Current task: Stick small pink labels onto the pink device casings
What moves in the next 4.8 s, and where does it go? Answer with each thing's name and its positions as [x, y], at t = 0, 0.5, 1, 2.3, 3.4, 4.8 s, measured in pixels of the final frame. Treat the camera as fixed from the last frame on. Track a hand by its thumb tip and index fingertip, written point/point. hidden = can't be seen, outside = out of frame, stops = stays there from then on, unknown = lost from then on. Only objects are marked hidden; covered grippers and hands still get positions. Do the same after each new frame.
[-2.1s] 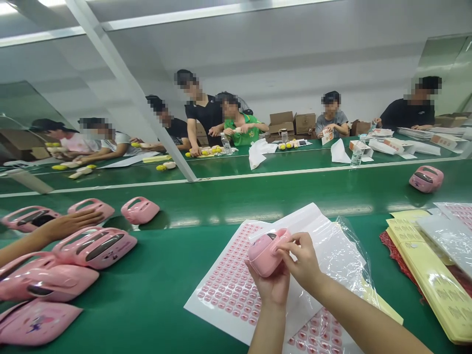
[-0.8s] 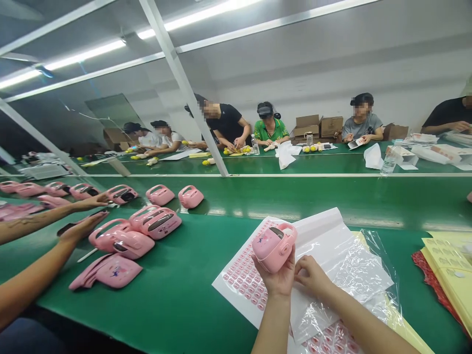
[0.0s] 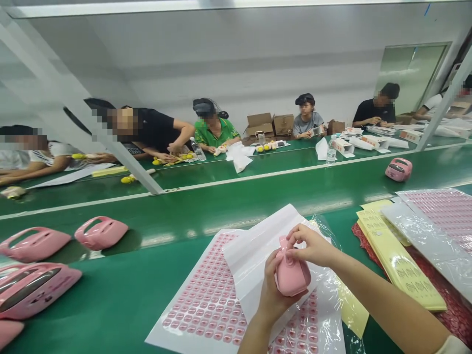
pink device casing: [292, 272] [293, 272] [292, 272] [282, 255] [314, 182] [330, 180]
clear plastic film: [326, 290] [326, 290] [326, 290] [326, 290] [315, 277] hidden
left hand: [301, 291]/[279, 258] [301, 292]/[283, 260] [302, 290]/[283, 257] [253, 267]/[280, 244] [305, 275]/[313, 272] unknown
right hand: [285, 256]/[287, 256] [291, 257]/[292, 261] [297, 261]/[284, 265] [287, 239]/[295, 241] [309, 196]/[309, 190] [351, 244]/[359, 205]

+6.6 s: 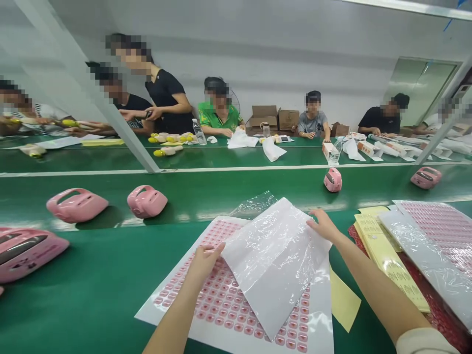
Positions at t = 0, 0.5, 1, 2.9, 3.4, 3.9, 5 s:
white backing sheet: [276, 262] [254, 228] [272, 235] [274, 245] [279, 242] [285, 238] [286, 246]
clear plastic film: [273, 246] [242, 210] [273, 241] [275, 257] [284, 256] [293, 255] [293, 260]
left hand: [226, 241]/[214, 243] [208, 217]/[187, 199] unknown
right hand: [306, 225]/[304, 219] [305, 202]/[303, 197] [318, 210]/[314, 210] [280, 248]/[278, 244] [396, 234]/[392, 224] [418, 264]/[425, 257] [316, 273]/[316, 276]

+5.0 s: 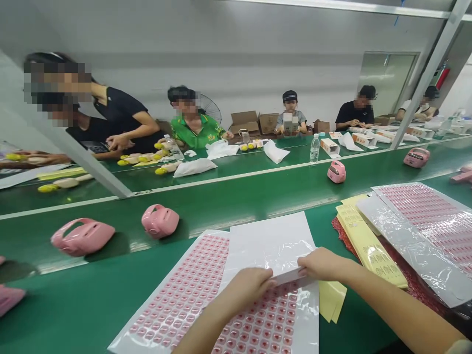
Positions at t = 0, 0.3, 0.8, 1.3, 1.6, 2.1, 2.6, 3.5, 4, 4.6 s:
white backing sheet: [269, 250] [269, 249] [267, 244] [267, 237] [267, 228] [265, 231] [267, 227] [266, 228] [266, 228] [259, 229]
clear plastic film: [279, 263] [276, 256] [274, 254] [271, 246] hidden hidden hidden hidden hidden hidden
left hand: [272, 280]/[268, 288] [271, 261]/[270, 261] [260, 268]/[271, 253] [263, 258]/[266, 256] [264, 234]/[258, 236] [269, 242]/[265, 235] [262, 226]/[260, 222] [265, 225]/[269, 218] [252, 229]/[244, 221] [264, 341]/[268, 301]
right hand: [303, 271]/[304, 273] [294, 255]/[300, 254] [292, 236]/[298, 238] [294, 250]/[291, 250] [284, 230]/[282, 224] [282, 226]/[284, 225] [277, 219]/[282, 218] [265, 226]/[266, 216] [282, 222]/[285, 213] [275, 223]/[275, 219]

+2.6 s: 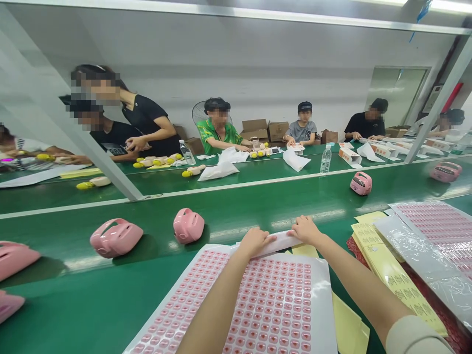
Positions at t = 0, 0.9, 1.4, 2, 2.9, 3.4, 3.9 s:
pink device casing: [189, 225] [189, 225] [189, 225] [189, 225] [212, 219] [188, 238] [150, 313]
white backing sheet: [277, 242] [275, 242] [275, 242] [269, 243] [290, 239] [288, 239] [276, 248]
left hand: [271, 240]/[269, 236] [275, 239]/[279, 231] [261, 243]/[252, 233] outside/[277, 330] [208, 215]/[202, 213] [171, 230]/[173, 230] unknown
right hand: [287, 233]/[292, 233] [275, 241]/[275, 229] [292, 237]/[295, 226] [285, 238]/[284, 233] [297, 242]/[293, 242] [296, 241]/[291, 244] [284, 250]/[282, 251]

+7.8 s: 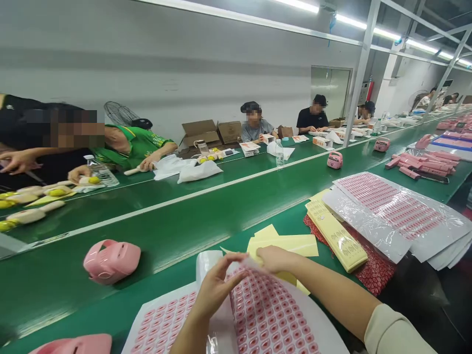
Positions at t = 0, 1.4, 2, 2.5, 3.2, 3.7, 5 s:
yellow backing strips: [284, 248] [274, 251] [276, 251] [273, 240] [274, 243] [272, 228] [287, 268]
sheet of pink labels: [254, 315] [253, 329] [256, 328] [254, 310] stops
left hand: [248, 275]/[243, 260] [277, 276]/[280, 277] [279, 276]/[281, 275] [265, 243]/[263, 237] [271, 237]/[269, 234] [246, 225]/[243, 219] [250, 262]/[251, 266]
right hand: [261, 271]/[261, 262] [276, 267]/[282, 253] [276, 261]/[282, 253] unknown

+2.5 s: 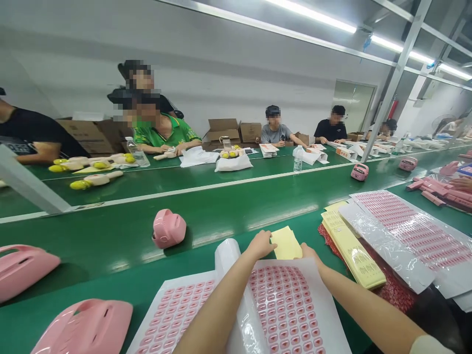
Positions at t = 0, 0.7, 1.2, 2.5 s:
yellow backing strips: [286, 244] [286, 248] [292, 232] [305, 274]
left hand: [277, 245]/[275, 238] [282, 241]/[280, 237] [270, 224]/[266, 217] [269, 260]/[269, 265]

